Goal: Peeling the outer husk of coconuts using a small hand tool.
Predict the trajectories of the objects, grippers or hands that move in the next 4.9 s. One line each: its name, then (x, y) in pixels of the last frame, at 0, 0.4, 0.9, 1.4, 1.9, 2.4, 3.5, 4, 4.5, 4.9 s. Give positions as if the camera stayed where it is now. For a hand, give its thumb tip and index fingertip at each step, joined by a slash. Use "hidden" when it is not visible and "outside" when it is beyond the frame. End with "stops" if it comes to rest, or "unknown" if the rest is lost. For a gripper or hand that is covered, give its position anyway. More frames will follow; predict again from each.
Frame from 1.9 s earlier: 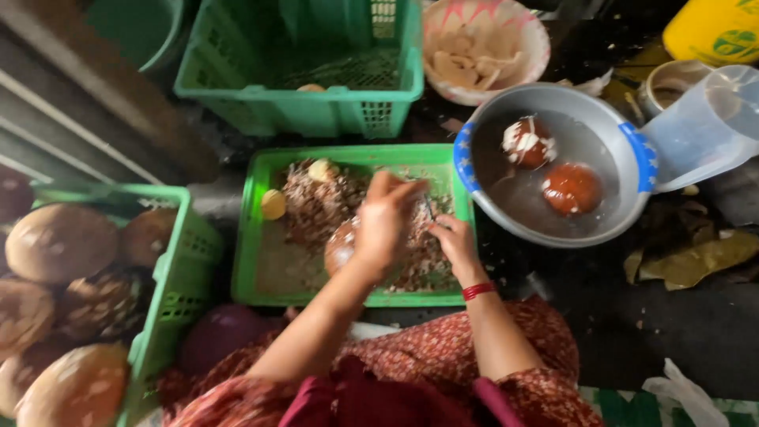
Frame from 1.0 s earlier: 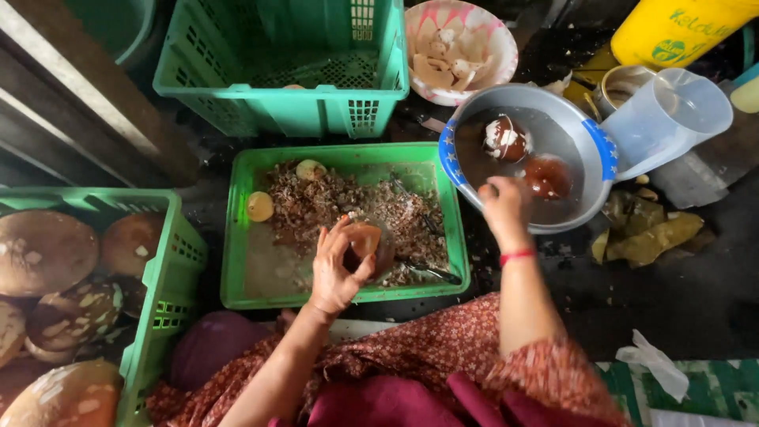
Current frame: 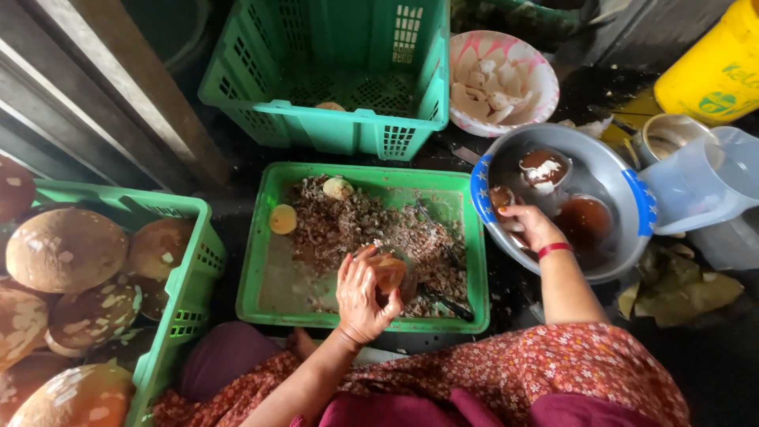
broken brown-skinned coconut piece: (503, 202) (503, 214) (423, 264) (440, 265) stops
small white coconut chunk: hidden hidden hidden hidden hidden hidden hidden (478, 197) (403, 231) (403, 231)
reddish-brown coconut: (582, 221) (582, 221) (582, 221) (582, 221) (582, 221) (582, 221) (582, 221) (582, 221) (571, 231) (534, 227)
left hand: (400, 291)/(393, 273) (399, 291)/(390, 273) (396, 285)/(389, 271) (393, 286)/(388, 262) (394, 276)/(391, 261) (398, 278)/(392, 265) (401, 280)/(391, 262) (404, 275)/(390, 248) (396, 274)/(387, 261) (393, 272)/(385, 245)
right hand: (500, 207)/(497, 205) (490, 196)/(496, 185) (404, 253)/(413, 238) (503, 220)/(506, 218) (505, 193)/(510, 177) (522, 201)/(526, 207) (483, 206)/(477, 205) (482, 204)/(483, 208) (587, 198)/(590, 205) (558, 245)/(563, 247)

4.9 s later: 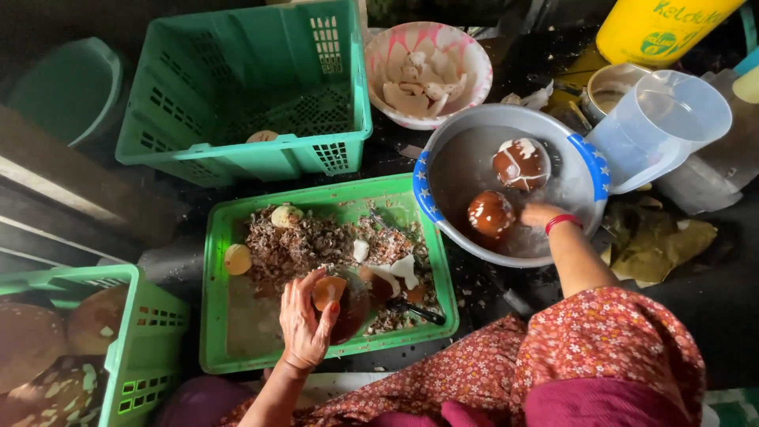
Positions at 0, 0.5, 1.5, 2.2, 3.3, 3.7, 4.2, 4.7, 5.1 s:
black hand peeler: (417, 311) (417, 311) (378, 269) (338, 270) (322, 276) (326, 282) (337, 283) (349, 254) (334, 270)
reddish-brown coconut: (491, 215) (443, 194) stops
left hand: (333, 304)/(324, 275) (337, 294)/(334, 276) (349, 312)/(334, 287) (339, 313)/(331, 281) (345, 313)/(333, 285) (345, 311)/(331, 289) (348, 313)/(337, 287) (348, 313)/(336, 288) (351, 303)/(333, 295)
right hand: (529, 223)/(533, 224) (483, 213)/(491, 210) (382, 282)/(388, 273) (345, 289)/(342, 282) (322, 289)/(328, 279) (332, 295)/(334, 281) (336, 287)/(335, 279) (350, 270)/(354, 262) (341, 289)/(340, 280)

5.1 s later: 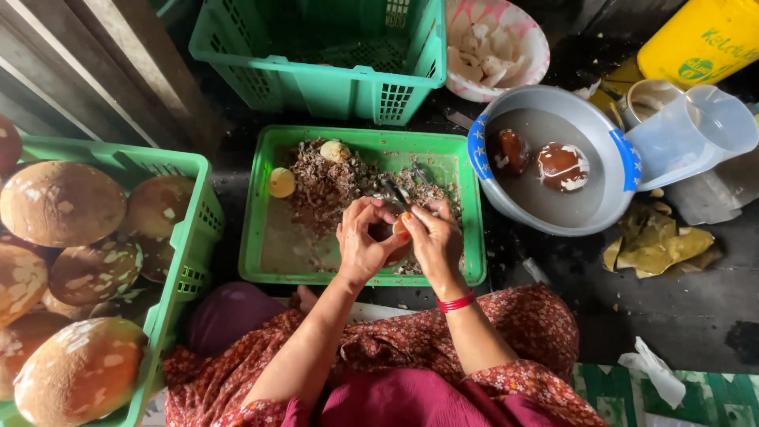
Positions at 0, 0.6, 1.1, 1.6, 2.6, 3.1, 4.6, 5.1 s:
black hand peeler: (401, 199) (398, 199) (408, 192) (399, 197) (397, 201) (408, 209) (395, 196) (387, 207)
left hand: (408, 234)/(389, 225) (406, 234)/(390, 224) (401, 234)/(388, 216) (400, 236)/(389, 219) (399, 236)/(390, 220) (388, 220)/(383, 207) (403, 246)/(391, 212) (404, 237)/(393, 210)
right hand: (402, 219)/(400, 212) (395, 204)/(394, 202) (409, 210)/(402, 204) (394, 207)/(393, 211) (398, 212)/(399, 222) (410, 217)/(404, 223) (400, 212)/(401, 201) (398, 218)/(394, 211)

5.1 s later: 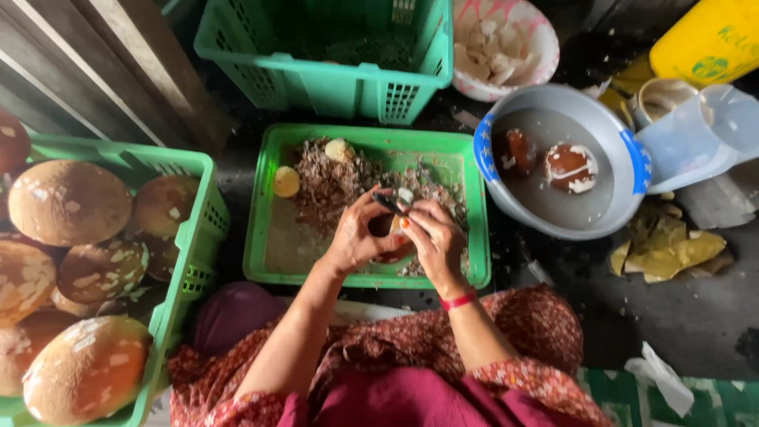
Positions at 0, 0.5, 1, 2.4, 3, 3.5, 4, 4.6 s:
black hand peeler: (391, 206) (403, 209) (419, 181) (408, 210) (399, 210) (414, 185) (406, 195) (466, 185)
left hand: (408, 237)/(397, 209) (406, 229)/(394, 219) (405, 231)/(390, 221) (409, 238)/(392, 233) (410, 235)/(394, 229) (410, 240)/(393, 234) (411, 241)/(394, 235) (413, 243)/(416, 224)
right hand: (402, 218)/(399, 210) (405, 217)/(402, 214) (411, 203)/(415, 203) (408, 208)/(411, 202) (404, 207)/(407, 201) (412, 206)/(412, 207) (406, 209)/(412, 206) (469, 198)/(465, 195)

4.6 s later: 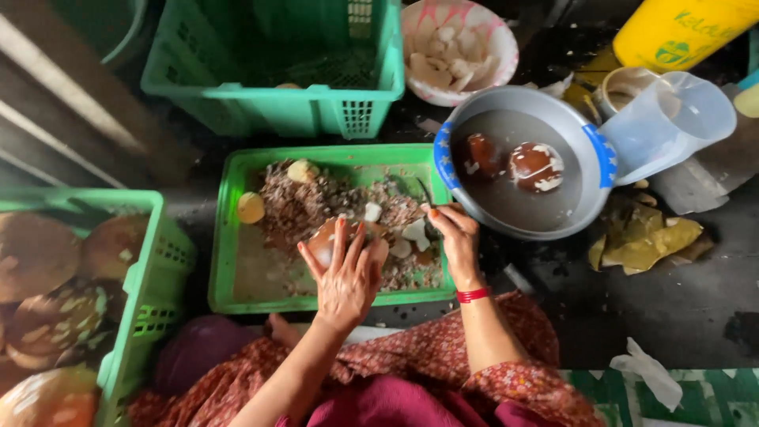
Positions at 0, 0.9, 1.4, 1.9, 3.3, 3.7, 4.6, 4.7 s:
brown coconut with a hole: (339, 249) (350, 244) (350, 244) (350, 244) (357, 248) (362, 246) stops
black hand peeler: (427, 199) (564, 190) (557, 191) (541, 183) (372, 210) (368, 217) (382, 219) (388, 199)
left hand: (374, 264)/(377, 245) (482, 203)/(479, 205) (484, 97)/(452, 60) (394, 226)/(387, 224) (369, 270)/(337, 218) (382, 281)/(359, 218) (368, 277)/(355, 221) (368, 276)/(354, 222)
right hand: (431, 213)/(428, 210) (573, 190)/(566, 183) (569, 187)/(563, 176) (555, 181)/(550, 175) (377, 232)/(370, 225) (371, 242)/(369, 233) (382, 229)/(384, 226) (383, 228)/(383, 231)

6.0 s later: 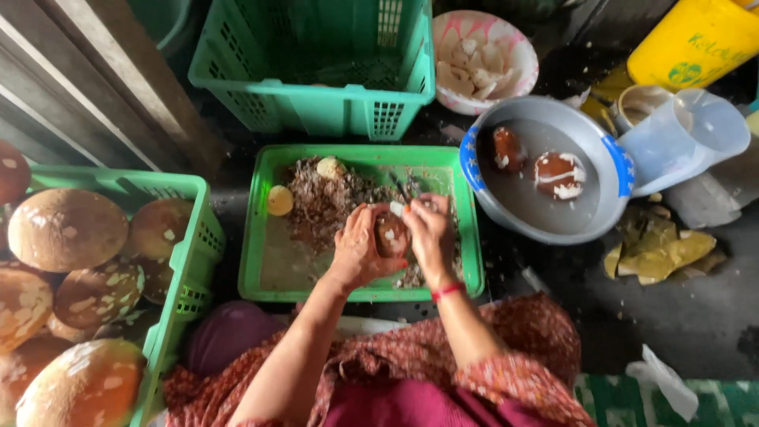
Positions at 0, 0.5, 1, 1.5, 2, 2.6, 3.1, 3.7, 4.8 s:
black hand peeler: (401, 193) (401, 202) (401, 219) (413, 192) (387, 210) (383, 221) (403, 194) (414, 210) (401, 205)
left hand: (405, 271)/(384, 213) (409, 274)/(385, 212) (400, 252)/(384, 207) (406, 260)/(386, 211) (407, 262)/(388, 214) (409, 263)/(389, 217) (411, 264)/(391, 217) (407, 251)/(392, 219) (412, 258)/(387, 227)
right hand: (400, 217)/(403, 213) (405, 216)/(408, 210) (407, 224)/(404, 219) (408, 215)/(404, 215) (387, 227)/(391, 220) (394, 230)/(396, 230) (403, 215)/(406, 212) (414, 228)/(409, 217) (403, 216)/(406, 208)

